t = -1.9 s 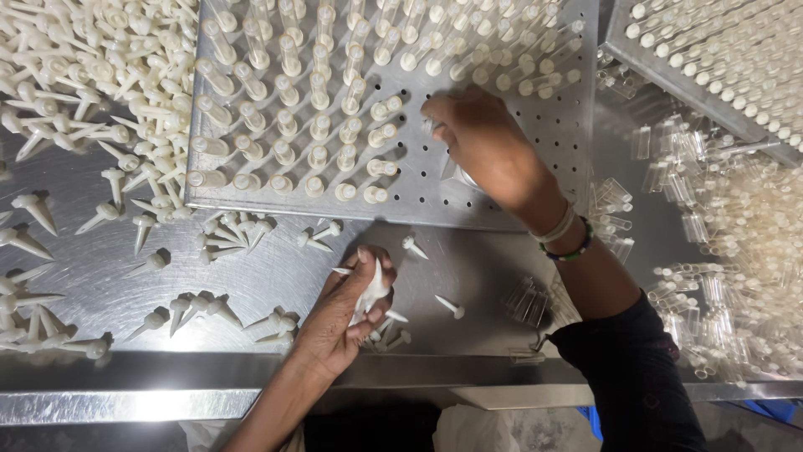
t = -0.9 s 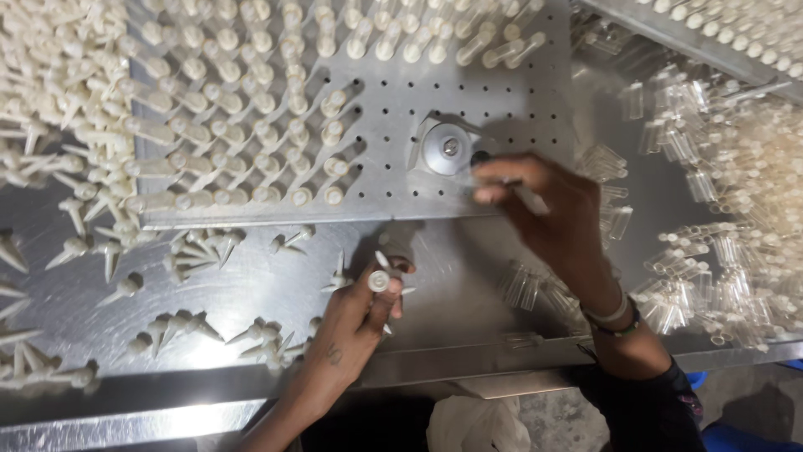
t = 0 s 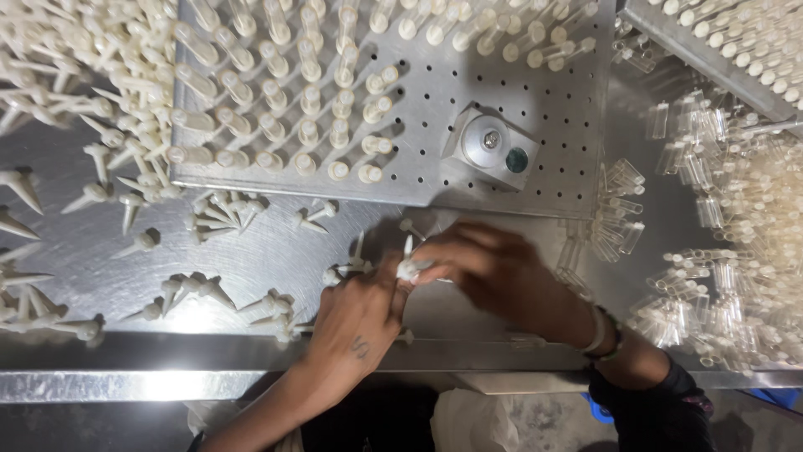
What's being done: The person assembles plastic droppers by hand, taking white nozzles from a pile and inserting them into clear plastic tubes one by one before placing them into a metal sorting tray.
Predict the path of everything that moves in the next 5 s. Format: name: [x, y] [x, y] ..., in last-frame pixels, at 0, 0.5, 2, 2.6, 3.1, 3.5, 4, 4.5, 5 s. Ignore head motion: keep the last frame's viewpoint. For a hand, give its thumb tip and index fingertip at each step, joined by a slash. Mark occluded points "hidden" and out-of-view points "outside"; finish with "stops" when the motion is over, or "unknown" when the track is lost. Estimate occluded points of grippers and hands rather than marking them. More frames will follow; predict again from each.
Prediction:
perforated metal tray: [393, 85] [393, 85] [384, 68] [371, 84] stops
second bunch of white nozzles: hidden hidden hidden hidden [137, 266] [317, 288] [377, 265] [371, 297] [372, 292]
clear plastic tube: [419, 267] [401, 33] hidden hidden hidden hidden hidden hidden hidden
left hand: [396, 282]/[390, 259] [221, 277]/[160, 228] [131, 68]/[106, 31] [93, 143]/[85, 127] [128, 230]/[135, 208] [304, 253]/[330, 233] [369, 283]/[376, 239] [369, 244]/[393, 253] [381, 262]/[394, 245]
right hand: [444, 260]/[432, 253] [424, 37]/[400, 19] [579, 147]/[584, 124] [560, 199]/[587, 161] [601, 189]/[607, 163] [520, 142]/[514, 109] [501, 166]/[472, 156] [505, 164]/[477, 154] [556, 141]/[553, 113]

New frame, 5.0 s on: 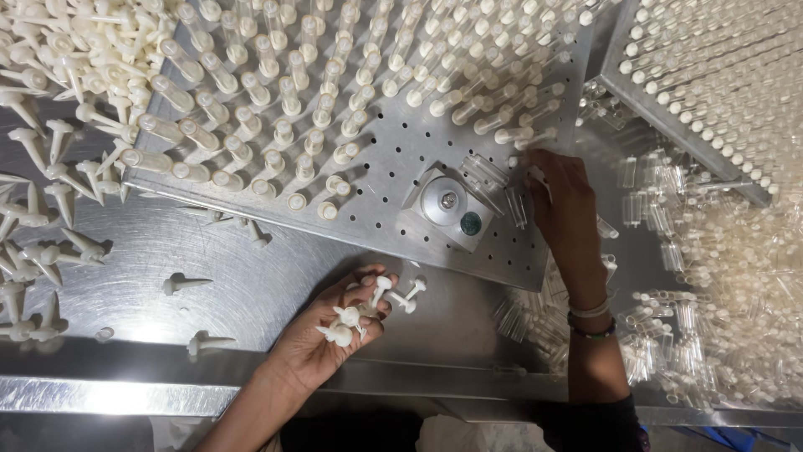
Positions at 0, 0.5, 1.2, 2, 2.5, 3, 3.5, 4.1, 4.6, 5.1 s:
second bunch of white nozzles: [351, 316] [344, 316] [381, 305] [365, 313] [363, 322] [363, 327] [374, 328] [388, 340] [383, 318] [372, 327]
clear plastic tube: [533, 176] [531, 209] [478, 230] [430, 253] [383, 113] hidden hidden hidden hidden hidden
clear plastic tube: hidden hidden hidden hidden hidden [484, 167] [507, 204] [475, 238] [412, 292] [419, 263]
left hand: [362, 287]/[376, 270] [364, 287]/[377, 276] [415, 301]/[404, 289] [397, 297]/[401, 288] [370, 287]/[379, 276] [365, 270]/[402, 273] [378, 276]/[410, 320] [395, 291]/[425, 340] [395, 315]/[411, 319] [390, 306]/[400, 313]
right hand: [532, 179]/[530, 154] [529, 218]/[549, 190] [474, 251]/[480, 227] [450, 257]/[446, 243] [411, 119]/[383, 96] [499, 175]/[486, 155] [510, 205]/[514, 189] [470, 261]/[475, 241] [430, 298]/[425, 288] [448, 255]/[431, 253]

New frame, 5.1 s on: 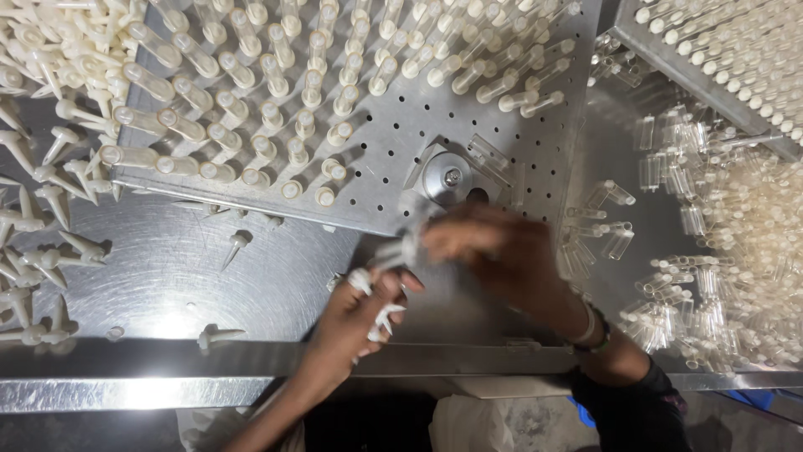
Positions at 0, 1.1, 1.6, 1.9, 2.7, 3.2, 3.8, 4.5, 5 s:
second bunch of white nozzles: [376, 308] [348, 298] [368, 307] [385, 293] [378, 297] [368, 316] [365, 307] [376, 320] [377, 301]
clear plastic tube: [420, 241] [379, 113] stops
clear plastic tube: hidden [480, 151] [491, 193] [482, 207] [419, 273] [415, 175] [378, 141] stops
clear plastic tube: hidden hidden hidden hidden hidden hidden [493, 162] [488, 197] [483, 205]
left hand: [394, 287]/[405, 293] [358, 270]/[367, 251] [377, 259]/[397, 255] [418, 285]/[403, 271] [394, 294]/[405, 286] [369, 265]/[386, 264] [364, 264]/[384, 263] [389, 267]/[410, 272] [417, 289]/[410, 281]
right hand: [450, 232]/[432, 230] [499, 161]/[482, 135] [501, 212]/[501, 197] [482, 226]/[483, 200] [431, 275]/[431, 263] [420, 188]/[422, 177] [516, 159]/[486, 137] [508, 209]/[509, 193] [479, 228]/[484, 207]

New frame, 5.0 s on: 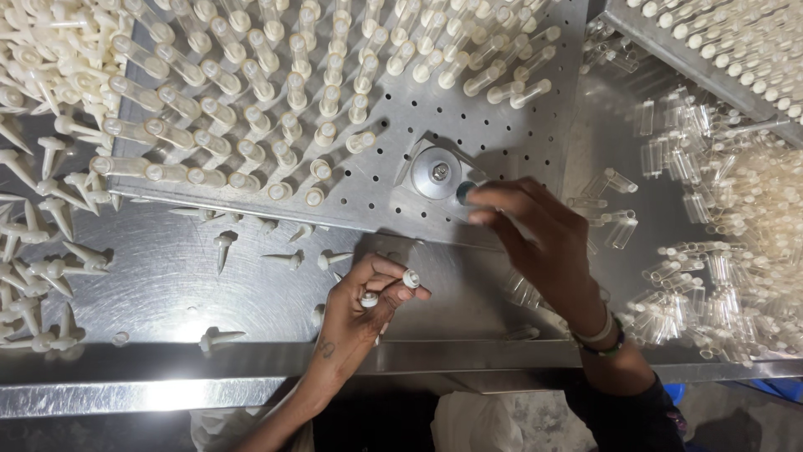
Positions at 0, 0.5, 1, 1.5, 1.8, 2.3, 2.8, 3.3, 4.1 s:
second bunch of white nozzles: [371, 299] [370, 299] [366, 311] [366, 318] [381, 287] [363, 282] [373, 295] [375, 297] [293, 282]
clear plastic tube: [472, 198] [415, 270] [412, 200] [351, 172] stops
clear plastic tube: hidden [506, 175] [506, 175] [506, 175] [514, 183] [470, 194] [453, 246] [415, 279] [341, 198]
left hand: [411, 286]/[404, 278] [398, 293]/[408, 281] [383, 265]/[392, 260] [373, 277]/[386, 269] [363, 269]/[369, 259] [372, 273]/[389, 265] [405, 290]/[404, 282] [404, 294]/[409, 289] [305, 261]/[316, 257]
right hand: [470, 222]/[472, 200] [433, 267]/[427, 265] [432, 216]/[416, 210] [421, 176]/[395, 157] [499, 181]/[514, 162] [480, 210]/[481, 193] [461, 245]/[463, 227] [441, 284]/[423, 286] [387, 225]/[350, 198]

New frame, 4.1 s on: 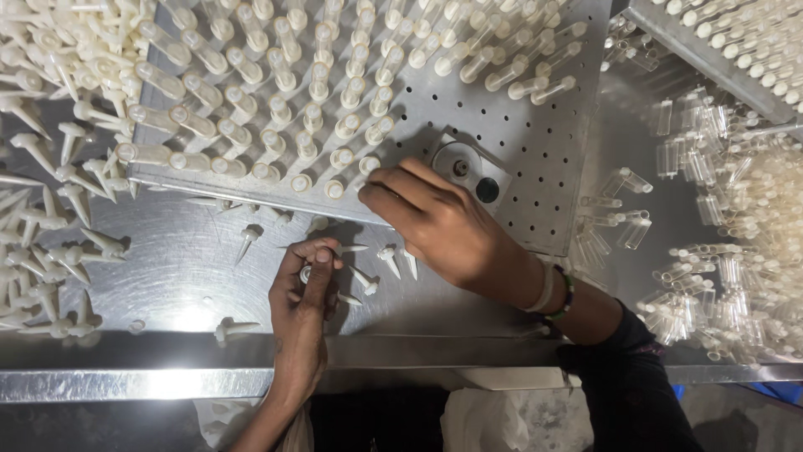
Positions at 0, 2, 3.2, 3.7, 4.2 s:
third bunch of white nozzles: hidden hidden [376, 315] [391, 317] [401, 319]
clear plastic tube: [368, 192] [385, 202] stops
clear plastic tube: hidden hidden [542, 167] [552, 227] [538, 229]
left hand: [322, 254]/[332, 250] [150, 208]/[139, 185] [388, 278]/[394, 256] [410, 285]/[418, 257] [408, 272]/[436, 265]
right hand: [409, 222]/[375, 193] [576, 246]/[587, 211] [546, 170]/[544, 148] [557, 239]/[565, 220] [532, 249]/[543, 225]

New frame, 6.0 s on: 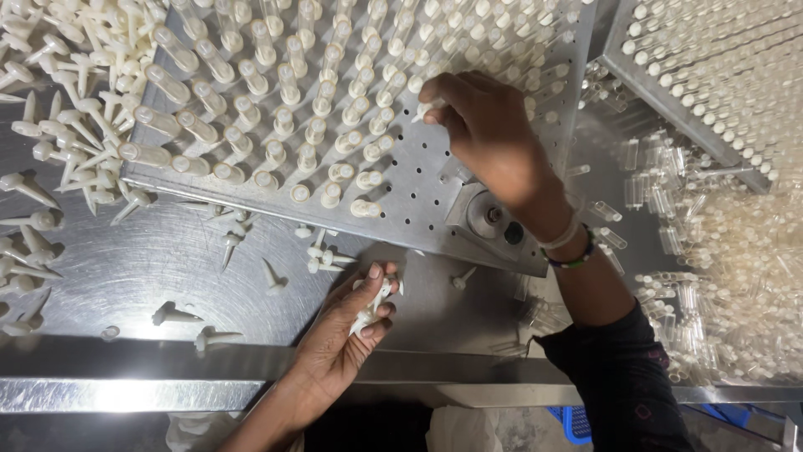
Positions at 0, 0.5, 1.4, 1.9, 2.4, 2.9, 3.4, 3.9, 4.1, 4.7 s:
third bunch of white nozzles: [371, 305] [354, 314] [367, 306] [381, 305] [354, 301] [387, 317] [379, 320] [377, 312] [377, 317] [373, 307]
clear plastic tube: hidden hidden [414, 287] [431, 289] [527, 243] [454, 295] [424, 301] [430, 99] [422, 106] hidden
left hand: [374, 273]/[392, 271] [372, 287]/[378, 269] [386, 300]/[388, 281] [391, 304]/[402, 285] [388, 302]/[367, 269] [427, 318]/[431, 297] [407, 313]/[417, 295] [381, 274]/[401, 274] [383, 284]/[399, 274] [385, 287]/[392, 272]
right hand: [441, 99]/[432, 93] [446, 140]/[424, 118] [417, 301]/[415, 285] [442, 308]/[444, 290] [528, 254]/[533, 237] [475, 291]/[479, 279] [449, 294]/[442, 288] [455, 102]/[437, 90] [437, 102]/[421, 92] [465, 161]/[458, 150]

